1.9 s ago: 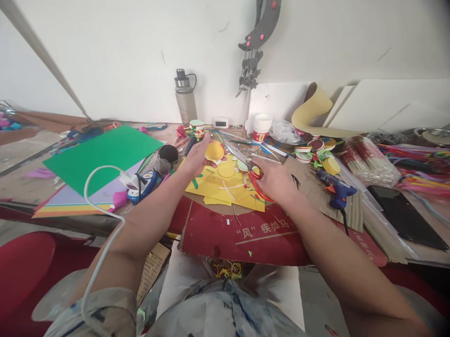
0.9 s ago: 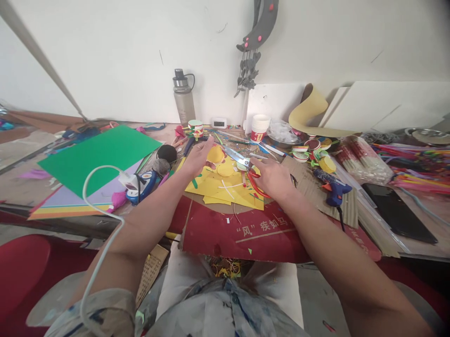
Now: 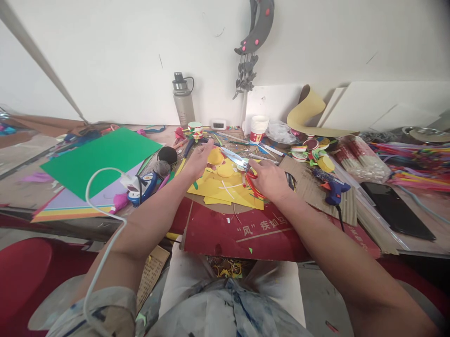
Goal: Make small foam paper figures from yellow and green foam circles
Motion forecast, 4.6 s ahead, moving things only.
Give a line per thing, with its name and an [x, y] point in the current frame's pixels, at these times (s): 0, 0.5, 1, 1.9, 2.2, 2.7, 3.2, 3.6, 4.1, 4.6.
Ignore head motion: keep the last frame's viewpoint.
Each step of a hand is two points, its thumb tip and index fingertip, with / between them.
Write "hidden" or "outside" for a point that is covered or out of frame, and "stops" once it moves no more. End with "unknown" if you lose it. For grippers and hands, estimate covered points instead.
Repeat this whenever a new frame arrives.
red-handled scissors: [247, 167] [246, 167] [246, 167] [247, 166] [248, 166] [247, 166] [245, 167] [266, 164] [267, 165] hidden
yellow-topped paper cup ring: [214, 157] [215, 158] [215, 157] [213, 156] [212, 156] [214, 159] [213, 159] [216, 160] [219, 155] [213, 146]
left hand: [217, 135]/[219, 152] [218, 136]/[220, 151] [217, 137]/[218, 151] [213, 133]/[220, 151] [211, 132]/[218, 149] [219, 138]/[218, 150] [217, 137]/[218, 152] [217, 141]/[227, 149] [215, 145]/[223, 145] [205, 131]/[216, 138]
right hand: [252, 173]/[250, 166] [253, 172]/[249, 166] [255, 175]/[249, 167] [253, 171]/[250, 165] [254, 172]/[249, 163] [254, 173]/[250, 165] [253, 175]/[249, 168] [265, 165]/[266, 162] [268, 170]/[273, 167] [242, 164]/[245, 157]

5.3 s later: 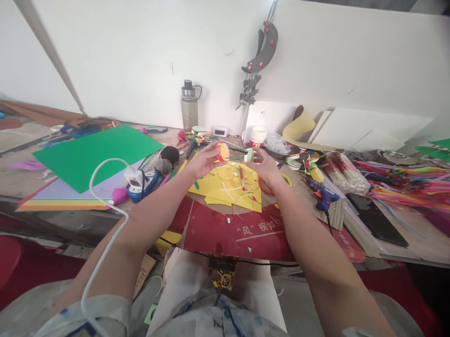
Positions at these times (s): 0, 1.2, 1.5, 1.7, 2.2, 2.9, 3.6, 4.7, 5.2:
yellow-topped paper cup ring: [222, 152] [230, 155] [230, 154] [230, 154] [232, 153] [232, 154] [232, 155] [233, 160] [230, 160]
green-topped paper cup ring: [250, 155] [239, 156] [240, 155] [239, 156] [240, 156] [240, 156] [239, 156] [239, 169] [233, 170]
left hand: [222, 148]/[222, 143] [232, 167]/[237, 145] [232, 164]/[238, 144] [232, 164]/[237, 144] [233, 162]/[238, 146] [234, 163]/[237, 144] [235, 167]/[238, 147] [238, 163]/[233, 161] [235, 158]/[230, 161]
right hand: [245, 163]/[250, 149] [231, 166]/[235, 146] [232, 165]/[235, 146] [232, 165]/[236, 147] [233, 164]/[235, 149] [233, 163]/[236, 147] [233, 165]/[233, 148] [240, 149]/[230, 159] [239, 153]/[237, 158]

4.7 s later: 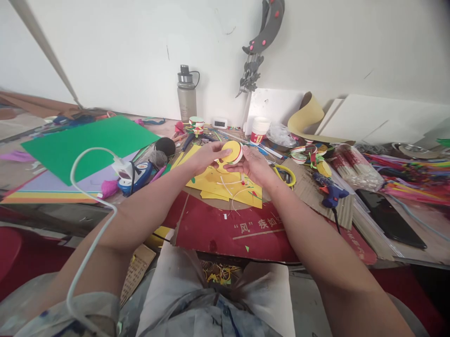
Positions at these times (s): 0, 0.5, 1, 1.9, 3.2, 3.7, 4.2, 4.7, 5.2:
yellow-topped paper cup ring: [231, 152] [227, 152] [226, 152] [228, 156] [227, 146] [230, 147] [243, 163] [240, 162] [236, 162]
green-topped paper cup ring: [236, 160] [230, 161] [229, 161] [229, 162] [223, 144] [226, 144] [209, 148] stops
yellow foam circle: [224, 166] [224, 166] [224, 166] [224, 166] [224, 166] [224, 166] [224, 166] [220, 164] [229, 154]
left hand: [236, 154]/[232, 153] [233, 149]/[228, 153] [232, 150]/[229, 151] [237, 144]/[234, 149] [234, 155]/[235, 136] [231, 140]/[235, 137] [200, 127]/[211, 140] [202, 126]/[214, 142] [205, 129]/[216, 145]
right hand: [239, 138]/[228, 151] [238, 144]/[236, 150] [228, 158]/[232, 140] [224, 164]/[225, 148] [230, 160]/[237, 139] [228, 161]/[238, 143] [240, 171]/[248, 158] [228, 170]/[225, 164] [234, 158]/[232, 159]

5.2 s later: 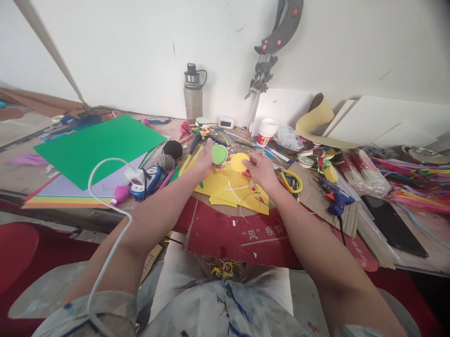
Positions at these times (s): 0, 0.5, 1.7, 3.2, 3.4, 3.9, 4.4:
green-topped paper cup ring: [219, 154] [223, 164] [224, 174] stops
yellow foam circle: [240, 162] [247, 156] [203, 126] [216, 137] [225, 149] [229, 157] [231, 159]
small green foam strip: hidden hidden [201, 175] [229, 170] [239, 178] [244, 173] [245, 170]
left hand: [213, 133]/[224, 148] [227, 150]/[221, 158] [195, 118]/[201, 122] [213, 129]/[210, 134] [227, 141]/[223, 142] [233, 153]/[227, 150] [236, 156]/[234, 154]
right hand: [242, 162]/[240, 162] [248, 154]/[250, 156] [225, 170]/[222, 170] [228, 177]/[230, 174] [242, 181]/[243, 180] [247, 178]/[251, 184] unknown

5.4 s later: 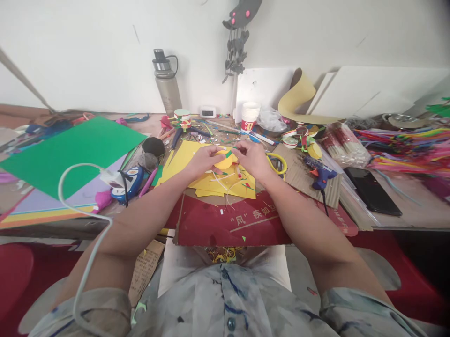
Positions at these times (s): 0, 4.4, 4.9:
yellow foam circle: [224, 159] [211, 145] [215, 149]
small green foam strip: [229, 154] [226, 174] [226, 174]
blue hot glue gun: [321, 172] [257, 129] [245, 141]
left hand: [229, 157]/[228, 156] [214, 143]/[209, 142] [218, 147]/[214, 147]
right hand: [233, 150]/[232, 154] [249, 143]/[249, 127] [241, 155]/[241, 135]

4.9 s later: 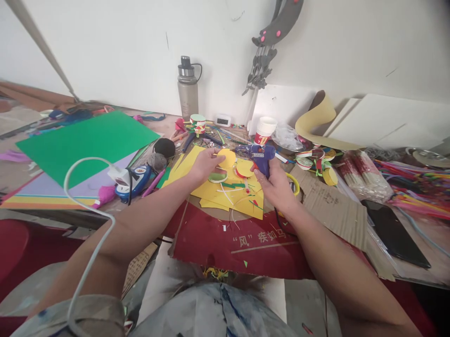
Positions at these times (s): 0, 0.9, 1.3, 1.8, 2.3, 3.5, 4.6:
blue hot glue gun: [262, 156] [260, 158] [260, 159] [259, 159] [260, 159] hidden [347, 208]
left hand: [230, 157]/[225, 156] [230, 159]/[228, 156] [228, 159]/[228, 157] [229, 158]/[228, 156] [230, 158]/[227, 156] [227, 150]/[219, 149] [227, 154]/[224, 151]

